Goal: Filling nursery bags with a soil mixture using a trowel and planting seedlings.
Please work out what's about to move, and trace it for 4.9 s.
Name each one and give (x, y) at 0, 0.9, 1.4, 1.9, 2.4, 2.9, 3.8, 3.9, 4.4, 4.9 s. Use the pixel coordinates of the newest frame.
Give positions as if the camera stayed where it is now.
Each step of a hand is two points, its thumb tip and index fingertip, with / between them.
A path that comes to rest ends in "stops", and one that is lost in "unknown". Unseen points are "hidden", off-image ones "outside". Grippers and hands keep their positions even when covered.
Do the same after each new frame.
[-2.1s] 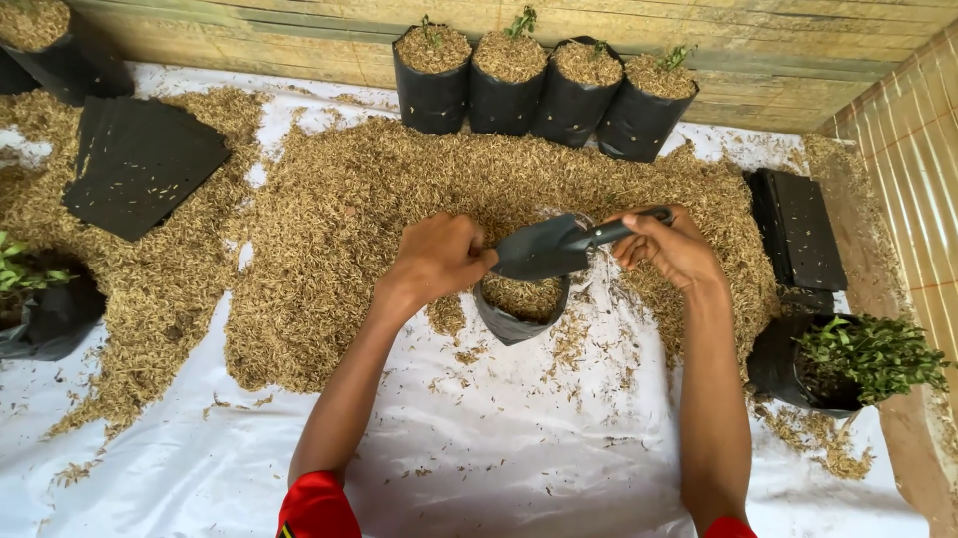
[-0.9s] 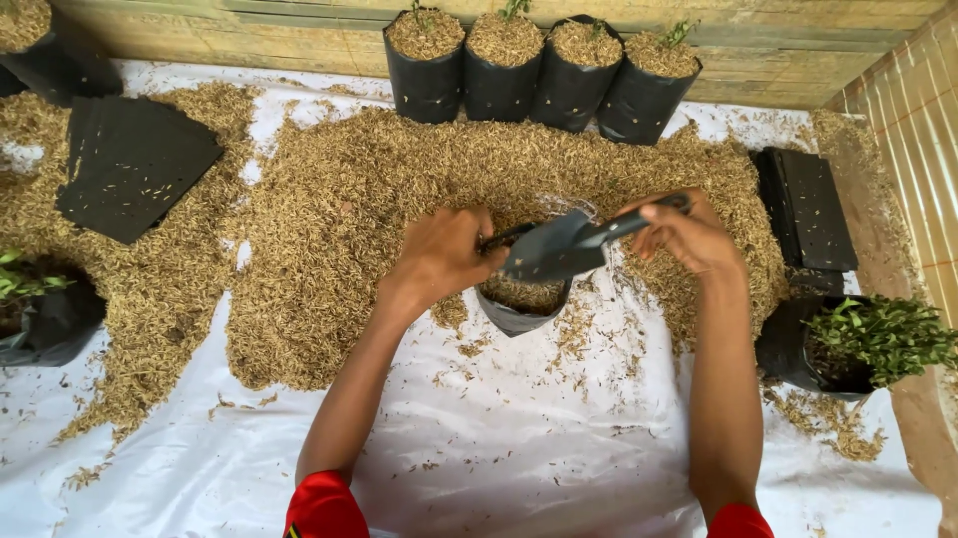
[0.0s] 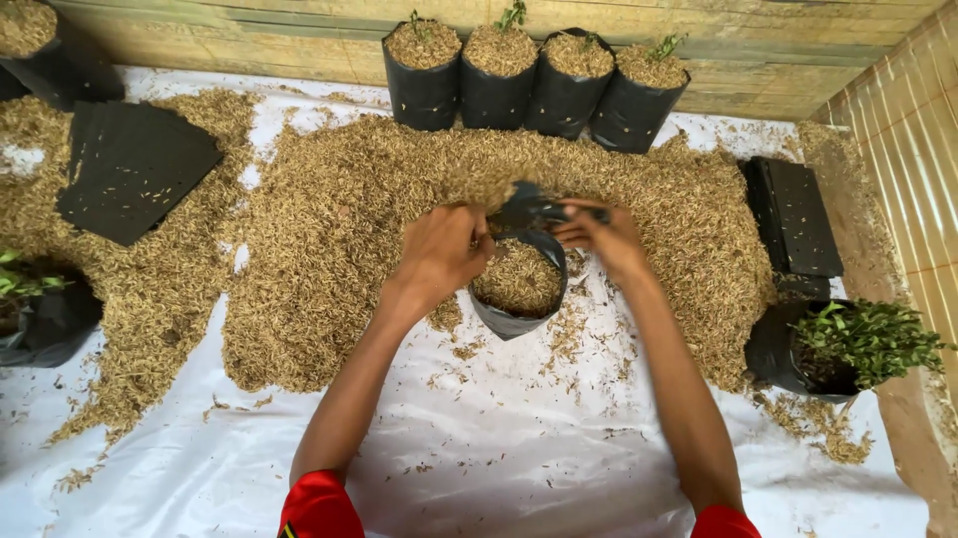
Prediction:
black garden trowel: (536, 205) (608, 215) (631, 230) (613, 234) (606, 240) (601, 267) (561, 267) stops
left hand: (475, 246)/(476, 250) (488, 243)/(484, 245) (489, 250)/(473, 266) (489, 240)/(498, 239) (483, 214)/(527, 228) (444, 255)/(498, 237) (467, 257)/(503, 241) (465, 258)/(495, 241) (465, 254)/(498, 237) (462, 262)/(498, 248)
right hand: (567, 208)/(565, 199) (681, 196)/(664, 192) (712, 210)/(691, 200) (687, 216)/(669, 204) (656, 236)/(649, 221) (649, 246)/(647, 254) (593, 270)/(587, 273) (604, 265)/(598, 266) (604, 269)/(598, 268) (623, 254)/(612, 243)

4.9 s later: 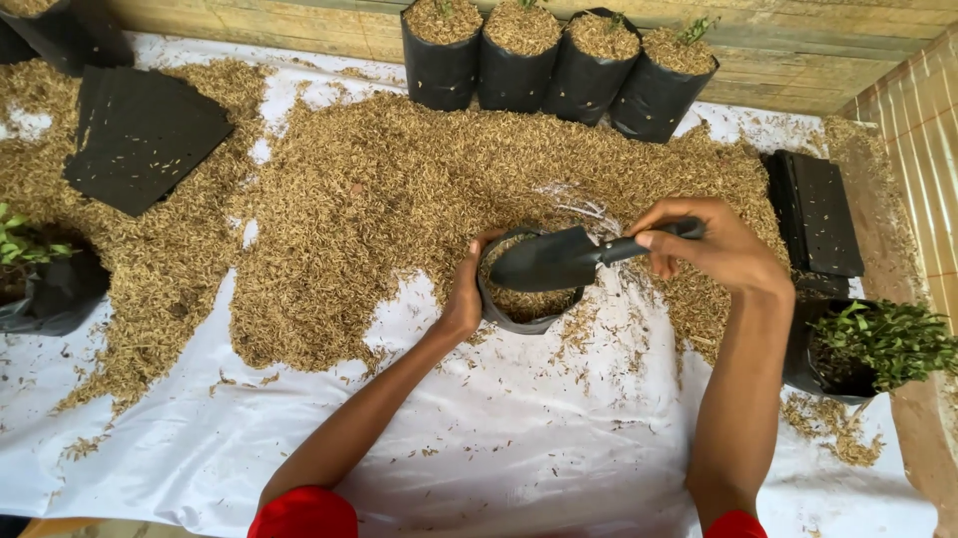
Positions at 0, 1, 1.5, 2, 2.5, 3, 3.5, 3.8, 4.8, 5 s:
black garden trowel: (584, 256) (582, 183) (555, 189) (583, 168) (621, 215) (604, 245) (602, 254) (608, 244) (607, 275) (578, 282)
left hand: (476, 246)/(513, 233) (489, 240)/(521, 231) (465, 333)/(544, 262) unknown
right hand: (643, 246)/(633, 234) (612, 209)/(612, 191) (583, 202)/(576, 186) (620, 187)/(611, 170) (697, 222)/(675, 204) (671, 248)/(649, 228) (666, 255)/(646, 229) (677, 253)/(667, 224) (631, 277)/(647, 260) (591, 254)/(602, 267)

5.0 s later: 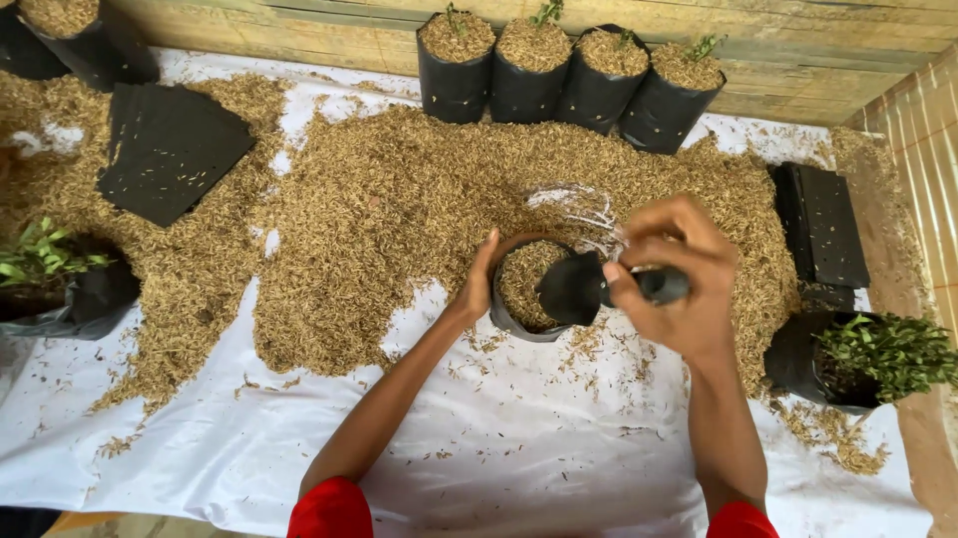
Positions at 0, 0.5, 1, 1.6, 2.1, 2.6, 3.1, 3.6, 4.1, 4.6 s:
black garden trowel: (593, 285) (563, 284) (598, 274) (588, 264) (573, 266) (580, 280) (591, 279) (581, 282) (576, 281) (593, 279)
left hand: (497, 231)/(554, 228) (512, 225)/(557, 231) (498, 237)/(522, 238) (506, 235)/(515, 231) (519, 234)/(524, 223) (543, 288)/(570, 237) (528, 281)/(549, 235) (533, 284)/(547, 236) (538, 274)/(550, 230) (533, 280)/(549, 229)
right hand: (605, 258)/(616, 270) (572, 221)/(571, 265) (658, 235)/(646, 277) (655, 208)/(637, 247) (621, 201)/(608, 246) (620, 211)/(609, 256) (641, 213)/(629, 260) (624, 221)/(618, 270) (621, 214)/(608, 254) (609, 284)/(631, 302)

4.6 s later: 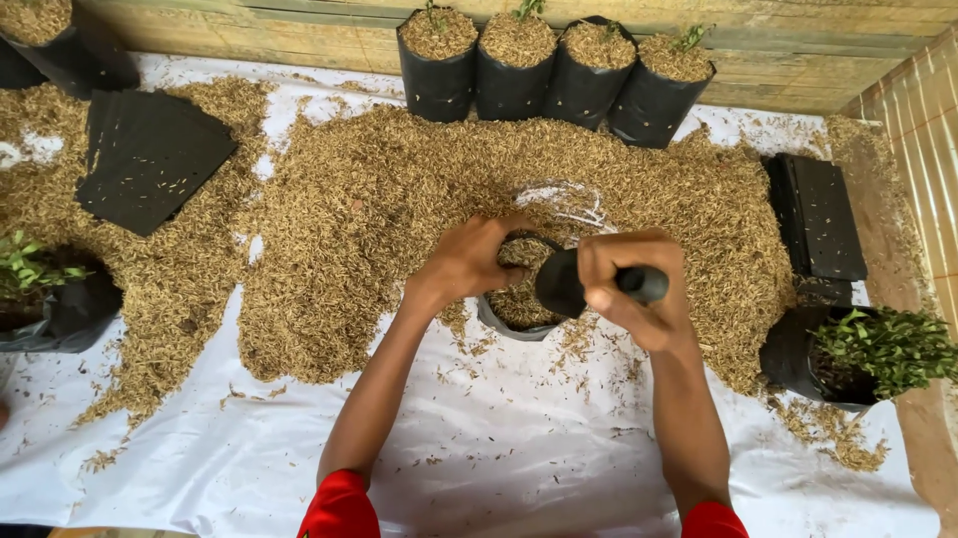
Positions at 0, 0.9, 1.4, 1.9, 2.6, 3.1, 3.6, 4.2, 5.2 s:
black garden trowel: (570, 282) (563, 275) (570, 269) (565, 288) (565, 292) (634, 279) (677, 278) (686, 311) (745, 362)
left hand: (513, 283)/(529, 231) (506, 287)/(516, 227) (506, 289)/(515, 233) (493, 275)/(522, 228) (502, 262)/(524, 231) (508, 285)/(516, 239) (509, 291)/(520, 228) (542, 292)/(542, 236) (551, 284)/(540, 234)
right hand: (586, 288)/(609, 305) (596, 307)/(598, 312) (607, 309)/(605, 312) (610, 321)/(610, 325) (606, 340)/(604, 344) (693, 340)/(689, 337) (734, 334)/(721, 325) (703, 309)/(685, 321) (853, 370)/(870, 374)

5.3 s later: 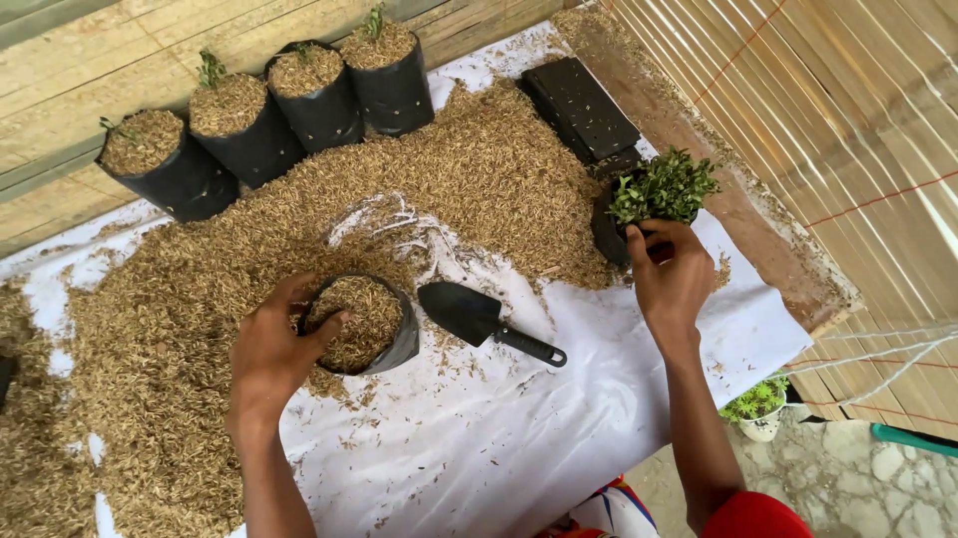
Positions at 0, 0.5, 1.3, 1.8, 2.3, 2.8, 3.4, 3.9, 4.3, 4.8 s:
small green seedling: hidden hidden (603, 305) (486, 338) (437, 312) (415, 313) (404, 310) (409, 310) (421, 301) (338, 284)
small green seedling: hidden hidden hidden hidden hidden hidden (715, 220) (781, 200) (739, 205) (374, 325)
left hand: (348, 322)/(317, 281) (344, 320)/(311, 280) (497, 365)/(495, 320) (488, 364)/(491, 342) (436, 350)/(430, 328) (419, 346)/(411, 327) (409, 344)/(400, 322) (412, 343)/(401, 322) (415, 337)/(405, 320) (354, 347)/(351, 329)
right hand: (638, 232)/(647, 229) (651, 245)/(647, 243) (539, 355)/(545, 343) (513, 369)/(513, 352) (640, 231)/(651, 226) (649, 225)/(655, 222) (690, 218)/(694, 214) (744, 183)/(747, 185) (682, 198)/(689, 200) (372, 335)/(369, 336)

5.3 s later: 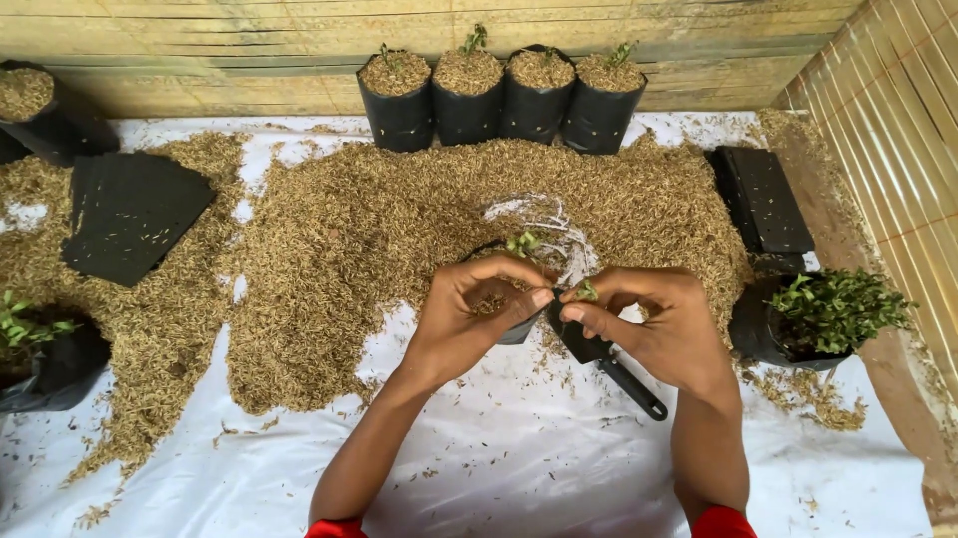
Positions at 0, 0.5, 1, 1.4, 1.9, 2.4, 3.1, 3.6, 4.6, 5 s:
small green seedling: (524, 247) (537, 256) (555, 258) (564, 259) (545, 278) (514, 267) (496, 267) (499, 264) (501, 277) (493, 278)
small green seedling: (584, 291) (580, 275) (588, 275) (583, 265) (558, 281) (524, 268) (501, 268) (503, 263) (505, 277) (497, 279)
left hand: (549, 299)/(551, 287) (550, 309)/(558, 296) (555, 311)/(560, 299) (551, 311)/(557, 297) (521, 305)/(534, 295) (496, 286)/(500, 268) (480, 282)/(490, 271) (482, 285)/(485, 280) (484, 294)/(494, 285) (476, 294)/(489, 282)
right hand: (580, 310)/(575, 305) (572, 288)/(572, 285) (580, 287)/(577, 281) (573, 283)/(572, 279) (546, 287)/(543, 285) (516, 278)/(519, 271) (517, 293)/(523, 250) (498, 319)/(502, 216) (509, 278)/(508, 196) (494, 278)/(451, 214)

